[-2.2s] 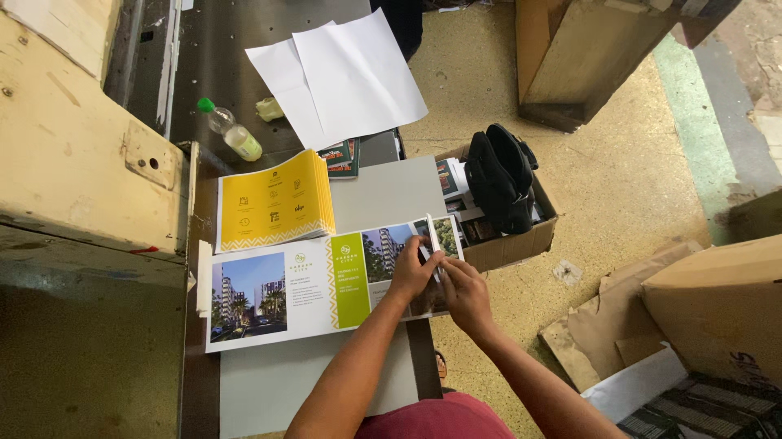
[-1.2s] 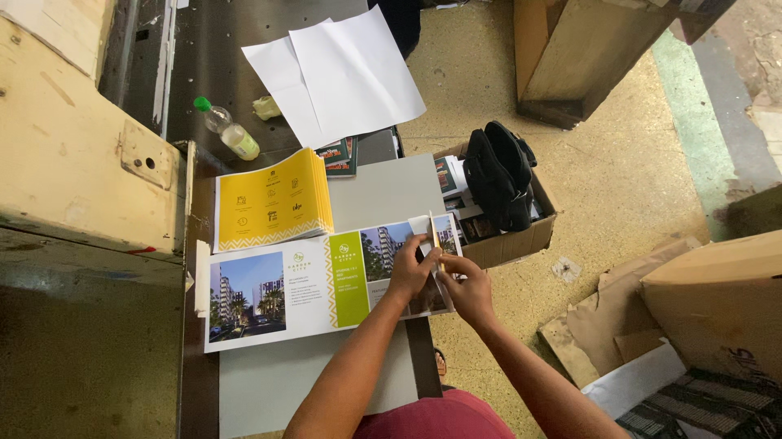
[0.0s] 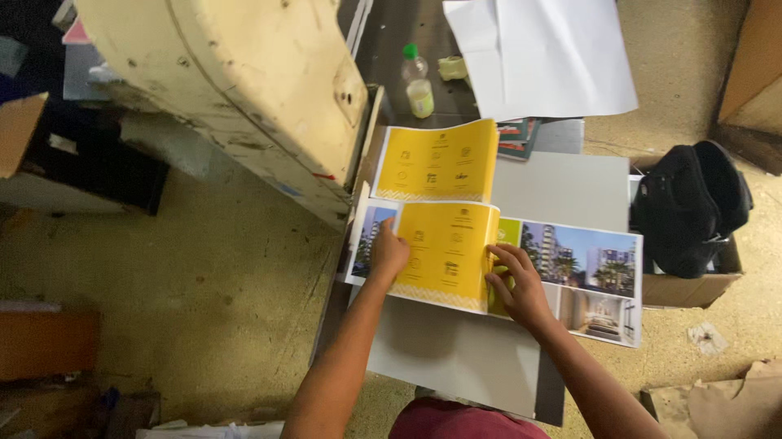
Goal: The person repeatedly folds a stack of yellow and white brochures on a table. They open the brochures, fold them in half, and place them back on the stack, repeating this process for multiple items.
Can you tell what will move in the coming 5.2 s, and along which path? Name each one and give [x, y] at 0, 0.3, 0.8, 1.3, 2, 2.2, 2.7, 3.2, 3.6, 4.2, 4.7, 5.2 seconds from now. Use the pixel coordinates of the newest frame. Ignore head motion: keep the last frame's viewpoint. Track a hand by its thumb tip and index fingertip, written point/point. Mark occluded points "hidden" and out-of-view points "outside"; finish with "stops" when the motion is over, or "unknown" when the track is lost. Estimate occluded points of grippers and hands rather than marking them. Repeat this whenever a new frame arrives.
yellow and white brochure: [442, 256] [422, 253] [416, 254] [414, 254] [415, 252] [417, 254] [419, 252] [417, 251] [417, 252] [434, 158] [441, 167] [441, 167]
yellow and white brochure: [568, 278] [568, 278] [568, 278] [568, 278] [568, 278] [568, 278] [568, 278] [568, 278] [568, 278] [568, 278] [568, 278] [472, 267]
left hand: [401, 242]/[393, 221] [390, 249]/[380, 228] [393, 263]/[378, 235] [428, 256]/[407, 230] [439, 266]/[405, 226] [439, 267]/[406, 227] [440, 263]/[407, 226] [438, 265]/[406, 227] [431, 264]/[397, 228] [409, 271]/[382, 244] [446, 273]/[445, 233] [630, 289]/[644, 289]
right hand: [488, 274]/[490, 247] [455, 270]/[455, 248] [451, 270]/[449, 248] [454, 272]/[452, 252] [474, 262]/[496, 233] [482, 219]/[514, 199] [470, 261]/[509, 222] [470, 308]/[498, 259] [465, 282]/[479, 265] [477, 182]/[490, 156] [608, 252]/[632, 246] [627, 353]/[635, 344]

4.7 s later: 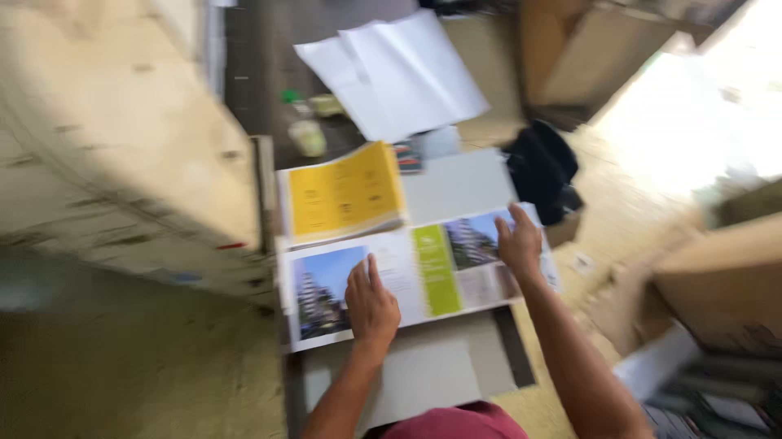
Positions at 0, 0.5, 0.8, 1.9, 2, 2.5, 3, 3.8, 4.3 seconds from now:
left hand: [384, 291]/[371, 254] [522, 240]/[529, 236] [518, 242]/[527, 236] [527, 228]/[504, 219] [527, 227]/[504, 219] [522, 226]/[502, 214] [521, 227]/[502, 215] [505, 237]/[498, 204] [476, 243]/[475, 228]
right hand: [498, 218]/[511, 206] [541, 290]/[543, 281] [542, 286]/[546, 282] [532, 287]/[531, 292] [531, 287]/[531, 290] [533, 289]/[533, 291] [532, 290]/[536, 293] [535, 288]/[539, 292] [500, 255]/[491, 235]

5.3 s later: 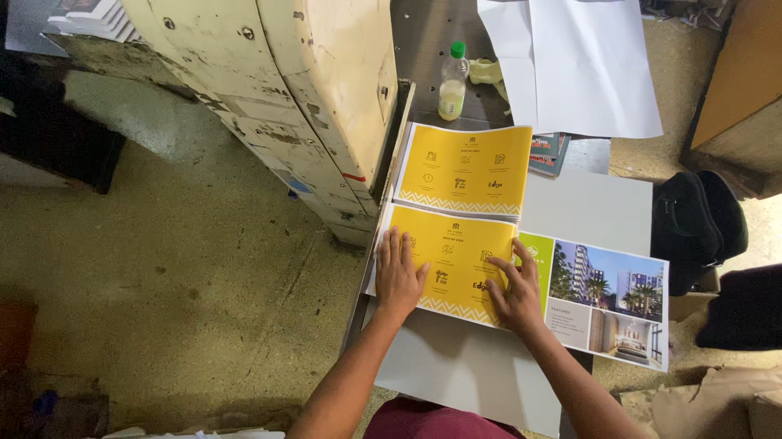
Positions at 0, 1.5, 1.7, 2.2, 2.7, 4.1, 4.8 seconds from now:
yellow and white brochure: [447, 265] [446, 264] [447, 263] [447, 265] [476, 205] [476, 176] [476, 176]
yellow and white brochure: [593, 296] [593, 296] [593, 296] [593, 296] [593, 296] [472, 275] [473, 274]
left hand: [425, 262]/[405, 234] [447, 274]/[417, 231] [449, 274]/[418, 231] [445, 275]/[417, 232] [418, 272]/[409, 244] [645, 308]/[653, 311] [675, 308]/[644, 272]
right hand: [490, 280]/[490, 261] [504, 260]/[545, 228] [496, 303]/[530, 263] [487, 336]/[524, 277] [542, 248]/[549, 225] [659, 373]/[665, 363] [624, 354]/[622, 367]

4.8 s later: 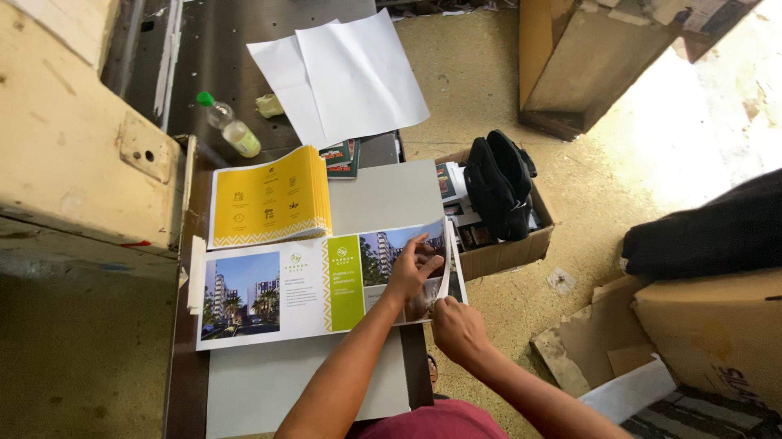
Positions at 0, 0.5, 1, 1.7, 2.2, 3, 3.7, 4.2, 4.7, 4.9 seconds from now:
yellow and white brochure: [325, 285] [323, 286] [323, 286] [322, 286] [323, 286] [323, 286] [321, 285] [330, 277] [263, 291] [262, 292]
left hand: [442, 258]/[427, 234] [439, 250]/[425, 232] [436, 249]/[424, 230] [437, 253]/[424, 231] [433, 250]/[424, 231] [433, 251]/[425, 232] [454, 264]/[439, 249] [310, 277]/[317, 259] [227, 302]/[223, 282] [237, 301]/[221, 280]
right hand: [439, 310]/[442, 322] [445, 318]/[454, 320] [443, 318]/[455, 320] [444, 319]/[452, 321] [444, 319]/[452, 319] [445, 318]/[453, 320] [453, 302]/[471, 309] [378, 288]/[372, 260] [307, 297]/[299, 279] [308, 296]/[299, 279]

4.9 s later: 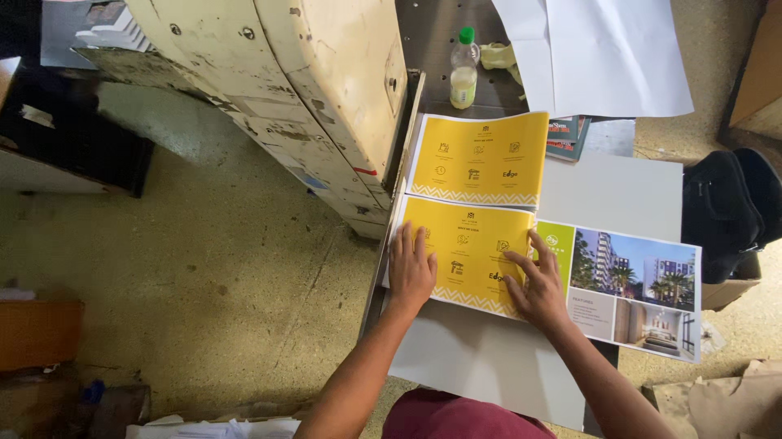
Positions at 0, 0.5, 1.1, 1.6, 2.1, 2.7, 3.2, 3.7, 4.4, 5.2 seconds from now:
yellow and white brochure: [463, 255] [460, 254] [460, 258] [458, 255] [458, 254] [499, 149] [477, 159] stops
yellow and white brochure: [615, 289] [615, 289] [615, 289] [615, 289] [615, 289] [615, 289] [615, 289] [509, 269] [514, 269] [525, 271]
left hand: [431, 255]/[422, 229] [466, 266]/[427, 224] [469, 268]/[429, 224] [470, 264]/[429, 222] [467, 267]/[427, 224] [443, 270]/[420, 240] [464, 273]/[448, 241] [682, 297]/[717, 298] [688, 300]/[715, 283] [701, 281]/[670, 264]
right hand: [509, 276]/[506, 255] [494, 302]/[503, 256] [530, 219]/[570, 199] [511, 300]/[552, 257] [516, 286]/[531, 269] [557, 178]/[567, 146] [670, 268]/[697, 268] [685, 357]/[685, 348] [660, 355]/[667, 370] [673, 359]/[674, 360]

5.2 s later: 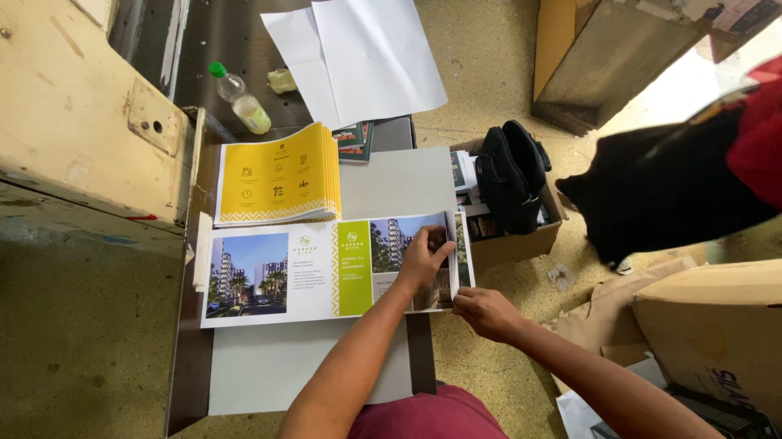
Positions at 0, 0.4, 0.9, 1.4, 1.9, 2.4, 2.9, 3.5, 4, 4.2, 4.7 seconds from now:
yellow and white brochure: [335, 270] [336, 270] [333, 270] [333, 269] [333, 271] [333, 267] [327, 264] [260, 273] [259, 271] [262, 273] [271, 274]
left hand: [453, 239]/[441, 230] [450, 240]/[441, 230] [431, 239]/[437, 218] [449, 240]/[437, 220] [446, 241]/[437, 223] [463, 260]/[448, 236] [305, 268]/[313, 253] [242, 279]/[228, 258] [269, 287]/[223, 255] [269, 289]/[227, 257] [270, 286]/[231, 255]
right hand: [456, 308]/[459, 309] [454, 309]/[458, 311] [455, 309]/[458, 311] [454, 309]/[456, 312] [453, 309]/[456, 311] [467, 271]/[461, 265] [371, 270]/[368, 243] [315, 276]/[305, 253] [318, 310]/[316, 264] [327, 291]/[337, 250] [334, 223]/[357, 203]

